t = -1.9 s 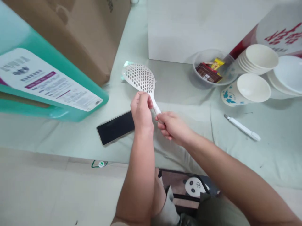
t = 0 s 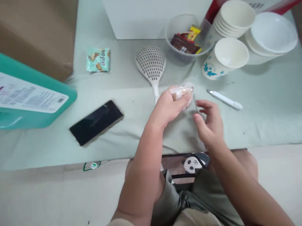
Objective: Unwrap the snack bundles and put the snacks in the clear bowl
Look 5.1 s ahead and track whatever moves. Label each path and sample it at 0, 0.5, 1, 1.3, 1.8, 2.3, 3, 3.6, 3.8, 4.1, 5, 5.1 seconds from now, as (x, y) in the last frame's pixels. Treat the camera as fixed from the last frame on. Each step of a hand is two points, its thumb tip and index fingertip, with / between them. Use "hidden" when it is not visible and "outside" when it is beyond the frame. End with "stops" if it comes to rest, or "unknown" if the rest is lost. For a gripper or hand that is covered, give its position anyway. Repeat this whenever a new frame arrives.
pink packaged pastry snack: (182, 92) (207, 94) (184, 90) (188, 93) (192, 93) (182, 87) (174, 87) (196, 106) (195, 106) (195, 106) (170, 90) (168, 90)
clear plastic wrap: (183, 91) (209, 94) (184, 89) (188, 92) (192, 92) (182, 86) (174, 86) (197, 105) (195, 106) (195, 105) (180, 100) (173, 99)
white utility knife: (225, 100) (232, 100) (251, 98) (227, 101) (217, 98) (205, 105) (211, 99) (246, 110) stops
left hand: (192, 95)/(190, 93) (222, 77)/(216, 84) (190, 83)/(196, 82) (194, 79)/(196, 81) (200, 78)/(201, 81) (180, 74)/(189, 73) (178, 75)/(179, 71) (214, 94)/(211, 95) (213, 93)/(210, 94) (210, 91)/(209, 93) (170, 75)/(179, 79) (172, 73)/(179, 78)
right hand: (193, 114)/(198, 102) (232, 108)/(230, 107) (244, 106)/(238, 112) (226, 109)/(210, 114) (214, 109)/(205, 96) (201, 117)/(195, 101) (214, 105)/(210, 101) (207, 106)/(207, 96) (207, 105)/(207, 98) (212, 107)/(212, 95) (208, 120)/(207, 121) (208, 123)/(204, 122)

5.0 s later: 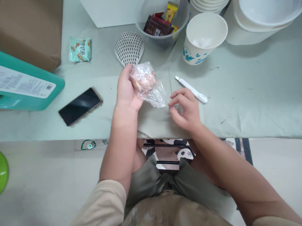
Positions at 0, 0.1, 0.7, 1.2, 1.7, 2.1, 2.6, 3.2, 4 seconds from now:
pink packaged pastry snack: (143, 78) (141, 79) (166, 96) (165, 97) (161, 82) (165, 84) (158, 83) (166, 92) (174, 91)
clear plastic wrap: (150, 88) (147, 88) (162, 105) (167, 99) (164, 79) (168, 81) (163, 85) (166, 94) (177, 88)
left hand: (130, 62)/(140, 65) (130, 60)/(141, 64) (170, 86)/(171, 84) (169, 99)/(172, 90) (163, 80)/(161, 75) (166, 83)/(165, 75) (158, 77)/(153, 79) (164, 89)/(164, 84) (178, 87)/(166, 71)
right hand: (172, 108)/(169, 108) (172, 110)/(167, 110) (180, 92)/(178, 93) (193, 80)/(192, 88) (182, 89)/(185, 89) (173, 93)/(178, 100) (178, 87)/(182, 97) (183, 84)/(187, 84) (170, 91)/(173, 87)

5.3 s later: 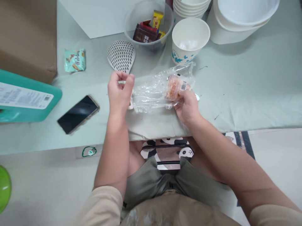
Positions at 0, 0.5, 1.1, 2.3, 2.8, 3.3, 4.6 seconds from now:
pink packaged pastry snack: (177, 88) (171, 91) (167, 101) hidden (153, 26) stops
clear plastic wrap: (158, 90) (155, 96) (150, 102) (151, 100) (151, 100) (151, 100) (164, 91)
left hand: (137, 76)/(131, 78) (140, 85)/(145, 87) (134, 89)/(137, 94) (131, 90)/(132, 95) (128, 89)/(127, 94) (131, 88)/(133, 93) (155, 110)/(152, 107)
right hand: (177, 92)/(177, 87) (173, 93)/(171, 91) (164, 104)/(163, 96) unknown

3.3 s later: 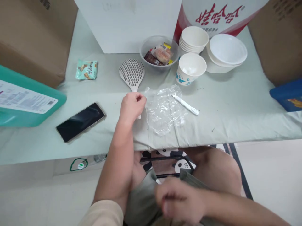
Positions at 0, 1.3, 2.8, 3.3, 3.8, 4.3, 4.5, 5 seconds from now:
clear plastic wrap: (163, 110) (171, 104) (168, 106) (171, 108) (170, 110) (182, 137) (186, 139) (175, 113)
left hand: (144, 100)/(145, 105) (162, 121)/(161, 118) (159, 126)/(159, 120) (158, 126)/(158, 121) (171, 129)/(164, 126) (179, 125)/(174, 106) (180, 132)/(174, 126) (165, 98)/(160, 103)
right hand: outside (182, 125)/(180, 123) (187, 113)/(188, 111) (193, 107)/(194, 112) (187, 113)/(190, 104) (192, 142)/(180, 126) (197, 129)/(189, 112) (219, 98)/(191, 103)

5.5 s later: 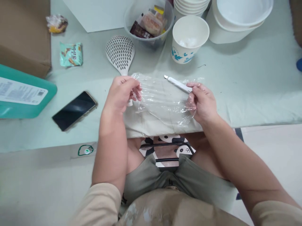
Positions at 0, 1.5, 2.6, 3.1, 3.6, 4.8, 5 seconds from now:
left hand: (139, 81)/(140, 88) (136, 70)/(138, 78) (140, 82)/(138, 78) (143, 89)/(141, 80) (151, 75)/(135, 76) (141, 74)/(142, 84) (148, 81)/(143, 74)
right hand: (189, 84)/(188, 87) (199, 83)/(198, 88) (187, 95)/(195, 81) (192, 92)/(197, 82) (188, 89)/(194, 89) (198, 84)/(193, 93) (189, 89)/(193, 83)

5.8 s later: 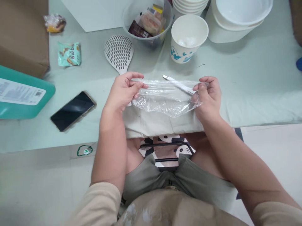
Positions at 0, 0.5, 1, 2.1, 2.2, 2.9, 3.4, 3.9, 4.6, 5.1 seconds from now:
clear plastic wrap: (165, 97) (166, 93) (164, 93) (160, 88) (160, 88) (161, 84) (165, 90) stops
left hand: (145, 84)/(144, 79) (142, 78)/(141, 74) (145, 84)/(143, 81) (142, 74)/(133, 76) (143, 77)/(134, 78) (140, 77)/(134, 78) (145, 78)/(134, 77) (139, 72)/(137, 80) (144, 86)/(139, 82) (145, 91)/(144, 89)
right hand: (199, 80)/(199, 82) (200, 80)/(200, 83) (193, 84)/(193, 85) (190, 88)/(189, 83) (187, 87)/(186, 85) (205, 78)/(192, 82) (192, 86)/(192, 87) (205, 80)/(195, 93) (192, 87)/(192, 88) (181, 93)/(187, 91)

